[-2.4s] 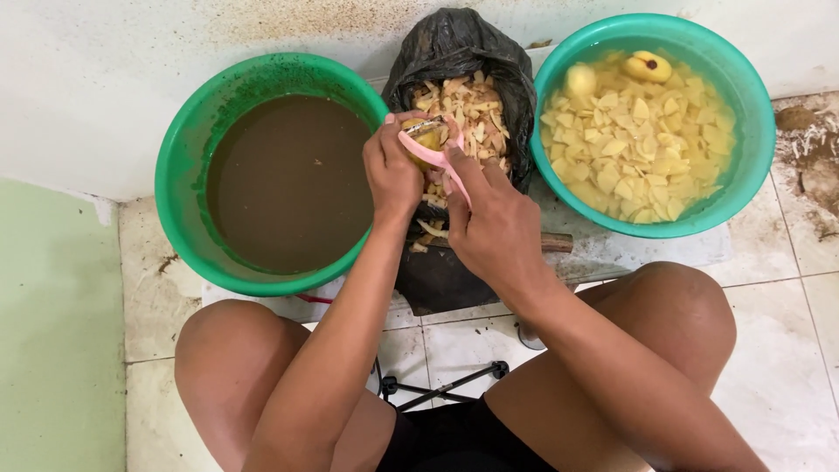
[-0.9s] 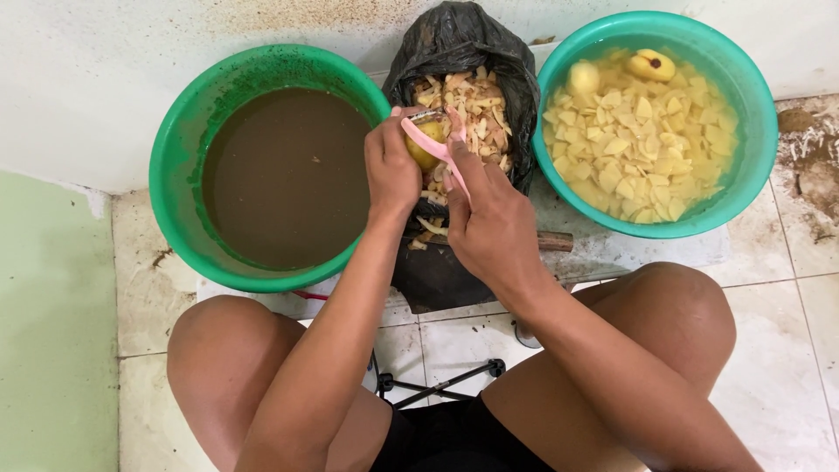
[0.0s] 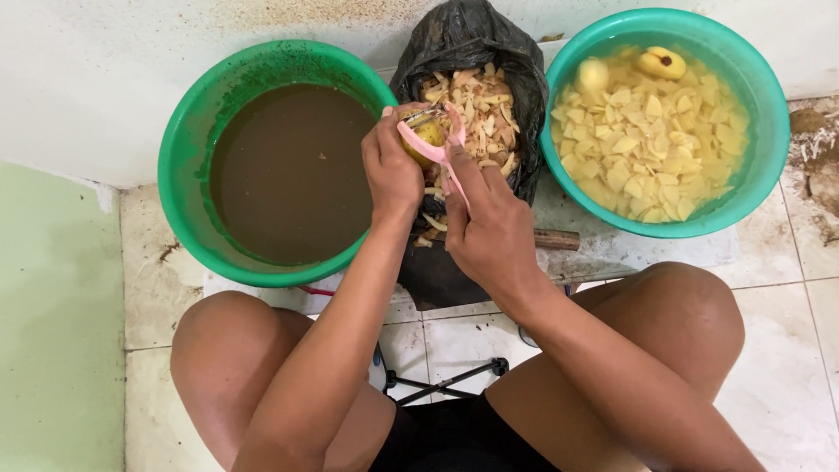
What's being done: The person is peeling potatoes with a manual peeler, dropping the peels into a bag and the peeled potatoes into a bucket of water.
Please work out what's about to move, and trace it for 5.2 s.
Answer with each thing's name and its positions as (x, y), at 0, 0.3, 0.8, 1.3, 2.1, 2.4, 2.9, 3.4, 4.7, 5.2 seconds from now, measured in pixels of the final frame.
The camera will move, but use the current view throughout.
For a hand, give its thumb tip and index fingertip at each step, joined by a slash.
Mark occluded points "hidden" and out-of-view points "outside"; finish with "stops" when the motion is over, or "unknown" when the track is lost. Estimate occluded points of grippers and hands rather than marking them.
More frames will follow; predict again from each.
yellow potato: (425, 138) (421, 136) (376, 124) (399, 132) (416, 136) (425, 140) (422, 135) (437, 139) (424, 130) (419, 130)
pink vegetable peeler: (440, 151) (443, 154) (459, 161) (472, 156) (501, 137) (505, 127) (485, 130) (459, 146) (445, 153) (441, 155)
left hand: (387, 116)/(425, 108) (384, 113)/(426, 105) (340, 94)/(392, 99) (373, 95)/(428, 108) (397, 105)/(436, 90) (408, 110)/(449, 99) (400, 103)/(439, 102) (410, 104)/(449, 105) (397, 112)/(436, 109) (390, 114)/(427, 109)
right hand: (454, 185)/(450, 145) (456, 183)/(452, 144) (480, 196)/(471, 154) (485, 183)/(475, 146) (511, 165)/(503, 123) (505, 148)/(507, 109) (495, 157)/(493, 118) (471, 174)/(466, 128) (458, 184)/(452, 138) (451, 185)/(449, 142)

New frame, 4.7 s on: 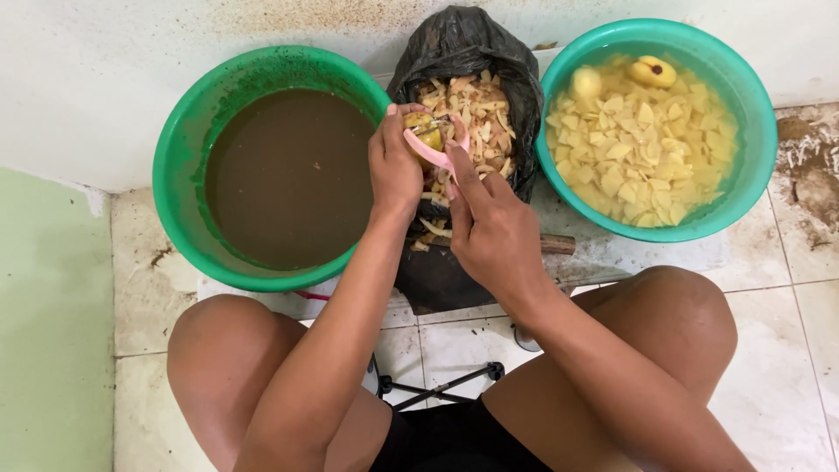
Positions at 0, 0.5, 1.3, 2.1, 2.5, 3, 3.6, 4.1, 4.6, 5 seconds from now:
yellow potato: (423, 134) (418, 134) (433, 149) (426, 144) (425, 142) (413, 131) (357, 106) (395, 135) (417, 150) (421, 155)
pink vegetable peeler: (444, 157) (440, 159) (454, 158) (444, 161) (447, 163) (444, 171) (449, 181) (476, 153) (484, 142) (478, 148)
left hand: (397, 116)/(435, 113) (390, 118)/(426, 114) (414, 105)/(438, 118) (402, 120)/(434, 119) (395, 116)/(429, 117) (381, 113)/(418, 111) (312, 88)/(362, 78) (373, 97)/(426, 94) (399, 110)/(451, 102) (407, 116)/(455, 100)
right hand: (457, 188)/(451, 142) (450, 189)/(448, 146) (468, 187)/(463, 144) (459, 194)/(455, 149) (464, 195)/(458, 152) (460, 201)/(450, 159) (459, 213)/(453, 172) (484, 177)/(472, 144) (493, 168)/(480, 131) (486, 172)/(471, 137)

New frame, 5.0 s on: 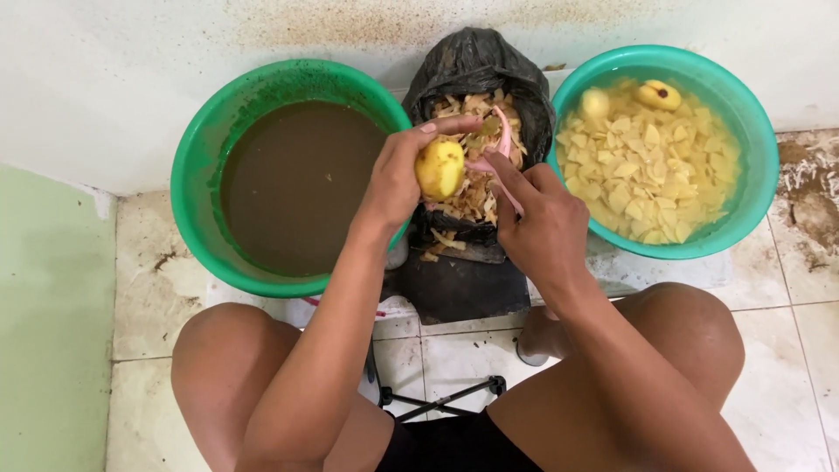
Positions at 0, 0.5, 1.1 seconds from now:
pink vegetable peeler: (493, 163) (495, 161) (465, 166)
left hand: (428, 131)/(474, 116) (437, 139)/(481, 124) (415, 123)/(448, 123)
right hand: (499, 186)/(486, 152) (501, 182)/(491, 148) (479, 190)/(475, 148)

